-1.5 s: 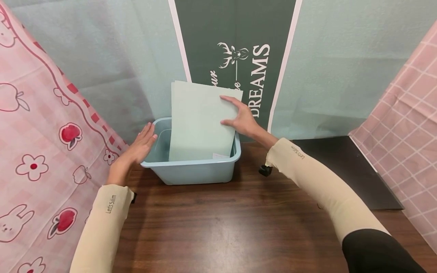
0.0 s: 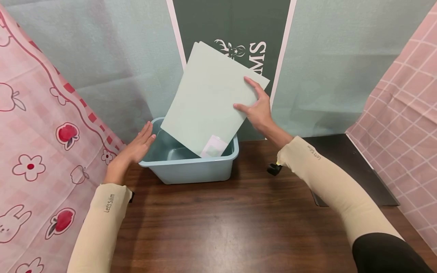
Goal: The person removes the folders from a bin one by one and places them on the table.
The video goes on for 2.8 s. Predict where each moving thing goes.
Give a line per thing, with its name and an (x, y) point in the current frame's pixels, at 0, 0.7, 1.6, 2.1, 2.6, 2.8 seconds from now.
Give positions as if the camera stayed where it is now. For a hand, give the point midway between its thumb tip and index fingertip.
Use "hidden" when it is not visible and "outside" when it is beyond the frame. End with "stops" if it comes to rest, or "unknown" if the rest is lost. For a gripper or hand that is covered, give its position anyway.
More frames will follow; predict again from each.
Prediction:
light green folder: (212, 102) (221, 98) (229, 95) (235, 93) (241, 91) (244, 90)
right hand: (243, 90) (255, 89) (266, 87) (273, 85) (282, 83) (284, 83)

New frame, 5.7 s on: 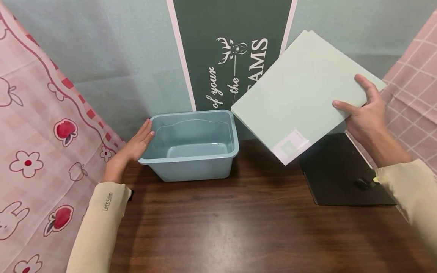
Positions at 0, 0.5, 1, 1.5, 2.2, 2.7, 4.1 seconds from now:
light green folder: (305, 98) (312, 107) (310, 119) (299, 140) (287, 156) (280, 162) (272, 169)
right hand: (351, 88) (357, 94) (353, 100) (335, 113) (316, 125) (301, 131) (287, 143)

